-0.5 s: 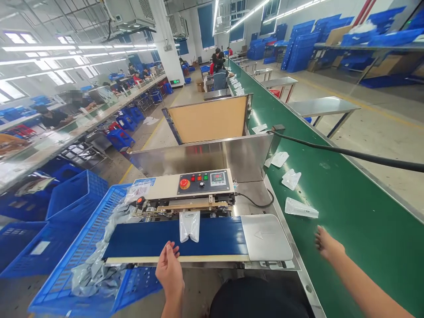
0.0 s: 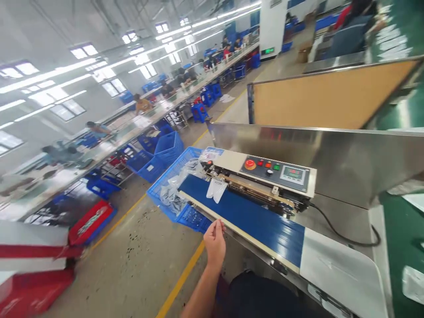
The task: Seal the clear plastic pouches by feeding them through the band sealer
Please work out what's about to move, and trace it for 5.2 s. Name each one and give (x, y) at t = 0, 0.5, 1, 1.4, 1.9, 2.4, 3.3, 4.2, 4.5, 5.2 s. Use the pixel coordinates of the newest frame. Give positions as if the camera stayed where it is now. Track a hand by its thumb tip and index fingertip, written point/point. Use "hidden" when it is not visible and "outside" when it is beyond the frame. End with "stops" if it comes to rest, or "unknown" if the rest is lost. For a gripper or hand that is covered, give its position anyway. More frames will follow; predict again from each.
clear plastic pouch: (409, 243) (374, 246) (314, 237) (279, 216) (241, 198) (241, 198) (241, 198) hidden hidden hidden
clear plastic pouch: (414, 284) (414, 284) (414, 284) (414, 284) outside outside (366, 256) (288, 185) stops
clear plastic pouch: (407, 187) (407, 187) (407, 187) (407, 187) (407, 187) (407, 187) (407, 187) (407, 187) outside (417, 205)
left hand: (220, 220)/(222, 220) (281, 230)/(279, 220) (304, 218)/(300, 230) (274, 201)/(274, 209) (221, 209)/(220, 209) (247, 215)/(245, 215) (321, 239)/(311, 255) (227, 200)/(227, 199) (219, 211)/(219, 212) (310, 222)/(310, 237)

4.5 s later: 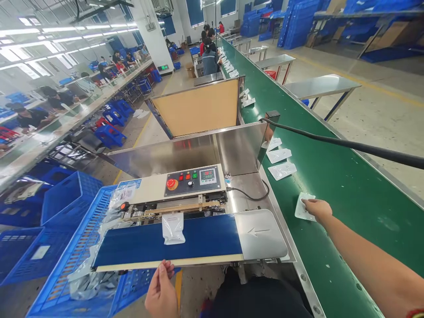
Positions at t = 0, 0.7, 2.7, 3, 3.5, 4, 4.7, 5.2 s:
clear plastic pouch: (305, 207) (220, 259) (130, 227) (130, 227) hidden hidden hidden hidden
clear plastic pouch: (279, 155) (279, 155) (274, 173) (215, 213) (210, 234) (82, 240) stops
clear plastic pouch: (282, 170) (282, 170) (288, 196) (272, 247) (257, 247) (233, 233) (239, 232) (212, 223)
left hand: (163, 263)/(166, 262) (232, 220)/(239, 230) (178, 262)/(177, 261) (238, 222)/(242, 219) (225, 210)/(227, 223) (233, 235)/(234, 228) (228, 217)/(231, 221) (198, 216)/(198, 217)
right hand: (303, 195)/(303, 198) (247, 223)/(244, 216) (283, 178)/(290, 182) (248, 225)/(256, 225) (237, 212)/(245, 218) (226, 215)/(228, 211) (244, 217)/(248, 225) (241, 199)/(243, 204)

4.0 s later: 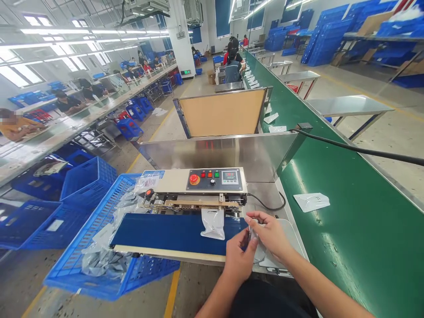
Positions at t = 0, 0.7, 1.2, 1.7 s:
clear plastic pouch: (252, 234) (257, 235) (228, 223) (195, 220)
clear plastic pouch: (311, 201) (311, 201) (311, 201) (324, 217)
left hand: (254, 236)/(252, 230) (245, 219)/(248, 224) (215, 213)/(214, 214) (210, 233)/(210, 232)
right hand: (248, 215)/(247, 213) (264, 221)/(267, 230) (260, 204)/(260, 210) (327, 206)/(330, 216)

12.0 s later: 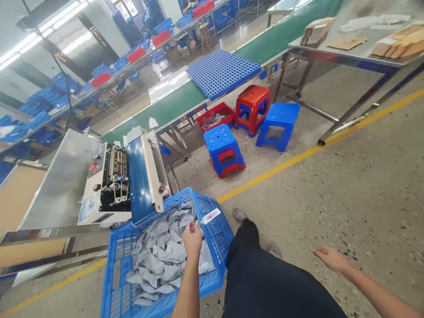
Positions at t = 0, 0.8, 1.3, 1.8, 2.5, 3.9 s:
clear plastic pouch: (153, 123) (153, 123) (153, 123) (142, 126) (120, 134) (120, 162)
left hand: (197, 222)/(193, 220) (182, 198)/(190, 201) unknown
right hand: (301, 238)/(308, 242) (213, 158)/(216, 157) (164, 124)/(168, 126) unknown

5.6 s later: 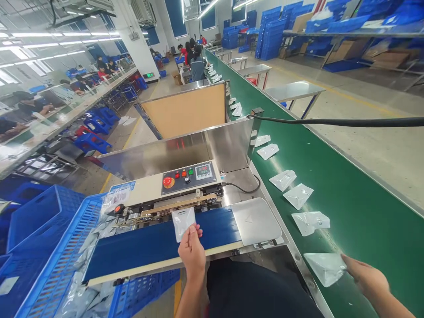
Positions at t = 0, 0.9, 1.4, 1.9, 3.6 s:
clear plastic pouch: (326, 267) (246, 223) (205, 217) (205, 217) hidden
clear plastic pouch: (310, 222) (310, 222) (310, 222) (339, 227) (179, 223)
right hand: (338, 241)/(341, 251) (251, 205)/(255, 215) (252, 198)/(253, 204) (330, 228)/(332, 232) unknown

